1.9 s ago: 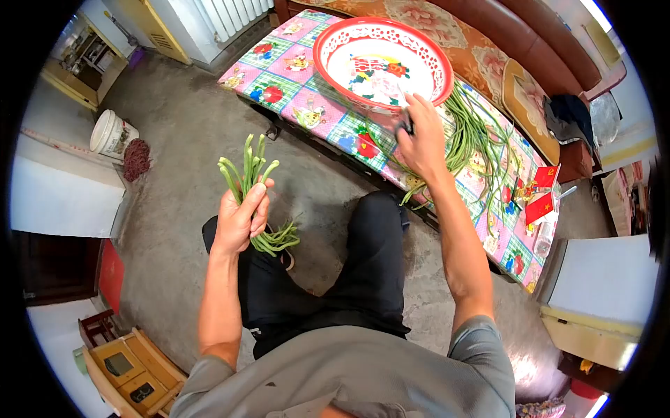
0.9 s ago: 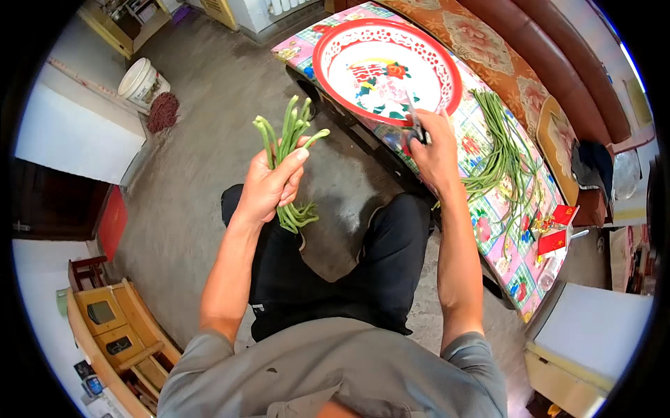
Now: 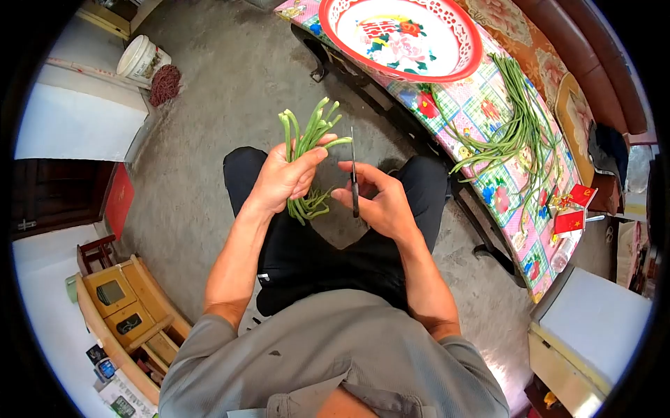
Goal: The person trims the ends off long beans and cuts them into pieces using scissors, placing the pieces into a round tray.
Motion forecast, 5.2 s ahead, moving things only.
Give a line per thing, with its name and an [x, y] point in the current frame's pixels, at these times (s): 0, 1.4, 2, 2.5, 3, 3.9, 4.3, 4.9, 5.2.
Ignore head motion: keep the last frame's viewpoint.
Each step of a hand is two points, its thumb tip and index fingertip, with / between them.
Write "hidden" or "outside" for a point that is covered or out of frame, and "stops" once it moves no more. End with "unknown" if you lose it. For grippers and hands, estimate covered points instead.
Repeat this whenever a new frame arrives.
black-handled scissors: [354, 180] [349, 195] [354, 198] [356, 194] [359, 208] [368, 207] [358, 195] [358, 198] [357, 201]
large bunch of long beans: [303, 157] [301, 172] [302, 177] [308, 188] [303, 184] [303, 183] stops
left hand: [321, 152]/[332, 140] [314, 161]/[326, 163] [314, 167]/[323, 177] [318, 183]/[325, 195] [315, 176]/[326, 177] [318, 172]/[325, 178] [326, 175]/[330, 182] [323, 165]/[329, 182] [321, 166]/[327, 183]
right hand: [336, 197]/[343, 168] [335, 206]/[338, 197] [340, 209]/[339, 196] [344, 208]/[339, 198] [347, 224]/[349, 211] [354, 216]/[358, 202] [350, 211]/[357, 193] [350, 214]/[357, 201] [347, 216]/[354, 200]

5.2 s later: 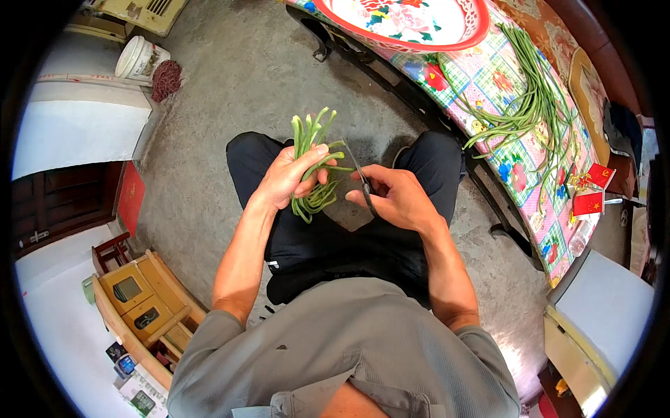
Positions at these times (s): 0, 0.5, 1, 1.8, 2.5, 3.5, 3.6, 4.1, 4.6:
black-handled scissors: [363, 182] [361, 182] [364, 187] [375, 171] [381, 183] [380, 188] [381, 188] [390, 172] [388, 156]
left hand: [322, 146]/[331, 164] [325, 150]/[332, 168] [324, 151]/[333, 166] [329, 162]/[335, 179] [324, 150]/[336, 162] [326, 159]/[334, 167] [325, 159]/[334, 167] [325, 162]/[336, 180] [324, 154]/[337, 169]
right hand: [352, 198]/[360, 180] [351, 200]/[359, 184] [353, 204]/[358, 193] [362, 185]/[360, 181] [369, 199]/[369, 192] [369, 205]/[369, 199] [369, 205]/[368, 199] [376, 192]/[374, 176] [372, 161]/[369, 148]

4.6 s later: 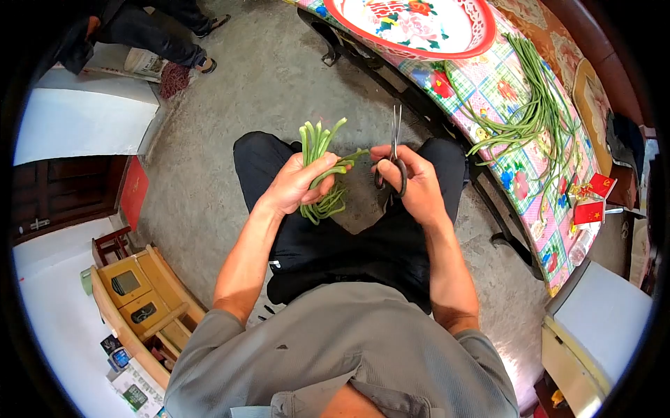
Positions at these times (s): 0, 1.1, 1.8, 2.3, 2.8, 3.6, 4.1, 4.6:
black-handled scissors: [394, 159] [393, 154] hidden hidden hidden [502, 12] outside outside
large bunch of long beans: [317, 169] [322, 147] [233, 128] [249, 122] [253, 120] [258, 116] [255, 112] [258, 111]
small bunch of long beans: [352, 159] [359, 164] [479, 62] outside [441, 5] [444, 45] [437, 35] [431, 29]
left hand: [332, 155]/[344, 170] [328, 132]/[344, 149] [207, 104]/[218, 101] [233, 94]/[245, 97] unknown
right hand: [378, 163]/[375, 151] [369, 149]/[367, 153] unknown

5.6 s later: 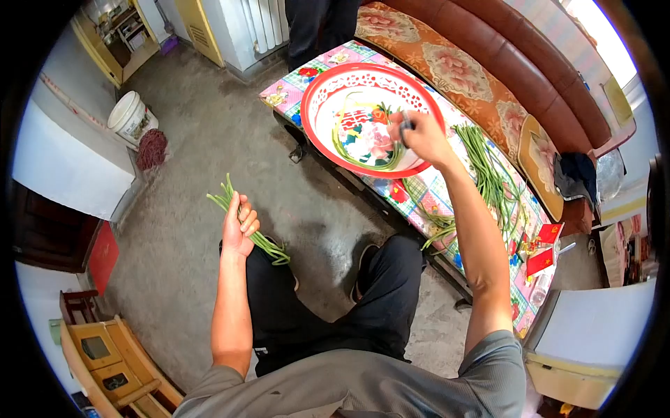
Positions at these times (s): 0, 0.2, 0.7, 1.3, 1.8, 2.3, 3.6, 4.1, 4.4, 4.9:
black-handled scissors: [405, 126] [483, 121] [391, 248] [379, 249] [431, 225] [473, 172] [335, 139] [338, 143] [336, 140] [350, 135]
large bunch of long beans: [245, 222] [246, 221] [248, 228] [253, 227] [256, 230] [256, 227] [300, 145] [299, 142] stops
left hand: [232, 194]/[244, 199] [230, 194]/[246, 198] [234, 196]/[244, 210] [236, 195]/[247, 209] [240, 195]/[249, 210] [242, 193]/[250, 210] [316, 114]/[321, 128] [316, 110]/[321, 123] [317, 112]/[322, 124] [327, 110]/[330, 122]
right hand: [397, 129]/[396, 125] [465, 99]/[468, 89] [375, 249]/[383, 240] [366, 252]/[375, 245] [412, 216]/[417, 207] [449, 153]/[455, 143] [343, 144]/[348, 140] stops

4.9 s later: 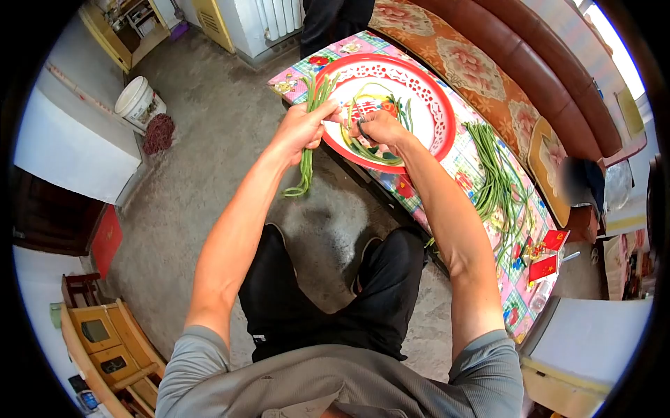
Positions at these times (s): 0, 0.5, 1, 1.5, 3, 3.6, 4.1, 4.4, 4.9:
black-handled scissors: [358, 126] [370, 117] [395, 117] [367, 148] [350, 144] [354, 150] [365, 153] [372, 159] [372, 158]
large bunch of long beans: [310, 131] [323, 124] [321, 123] [318, 122] [317, 126] [320, 130] [338, 136] [345, 143] [348, 141]
left hand: [334, 100]/[337, 113] [355, 109]/[347, 110] [353, 110]/[346, 109] [349, 97]/[342, 97] [343, 95]/[343, 102] [347, 103]/[344, 111] [368, 113]/[362, 121] [367, 115]/[368, 122] [370, 120]/[373, 127]
right hand: [352, 133]/[358, 136] [361, 126]/[359, 127] [378, 113]/[378, 130] [363, 137]/[351, 150] [360, 123]/[339, 138] [341, 138]/[333, 150] [347, 146]/[347, 153] [355, 150]/[351, 155] [354, 151]/[351, 158]

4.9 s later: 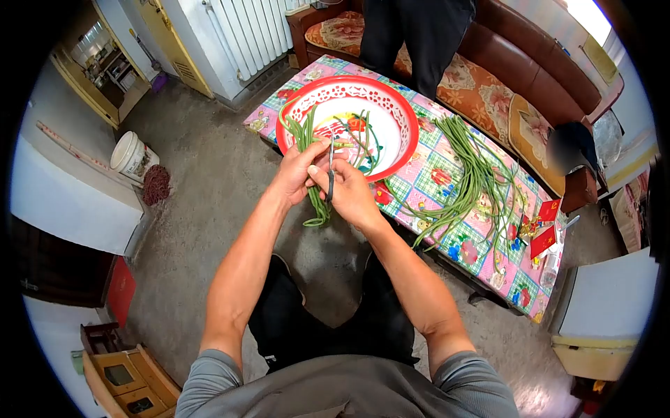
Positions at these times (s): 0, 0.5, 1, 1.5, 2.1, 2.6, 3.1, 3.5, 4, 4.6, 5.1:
black-handled scissors: [331, 173] [330, 171] [330, 173] [343, 172] [408, 149] [400, 162] [401, 163] [404, 165] [412, 195] [428, 210] [372, 241]
large bunch of long beans: [310, 163] [309, 163] [309, 167] [304, 170] [291, 145] [307, 147] [312, 144] [323, 144] [335, 163] [295, 124] [325, 237]
left hand: [324, 140]/[330, 145] [328, 141]/[335, 145] [326, 139]/[334, 149] [321, 140]/[325, 142] [319, 144]/[312, 148] [327, 155]/[321, 153] [323, 154]/[322, 148] [336, 158]/[335, 152] [350, 178]/[352, 175] [327, 137]/[321, 129] [347, 245]/[342, 237]
right hand: [312, 170]/[314, 177] [312, 166]/[314, 176] [313, 166]/[314, 177] [334, 163]/[328, 173] [390, 147]/[390, 149] [383, 160]/[387, 160] [384, 160]/[388, 159] [386, 163]/[390, 161] [393, 192]/[397, 190] [414, 197]/[416, 196] [356, 241]/[356, 237]

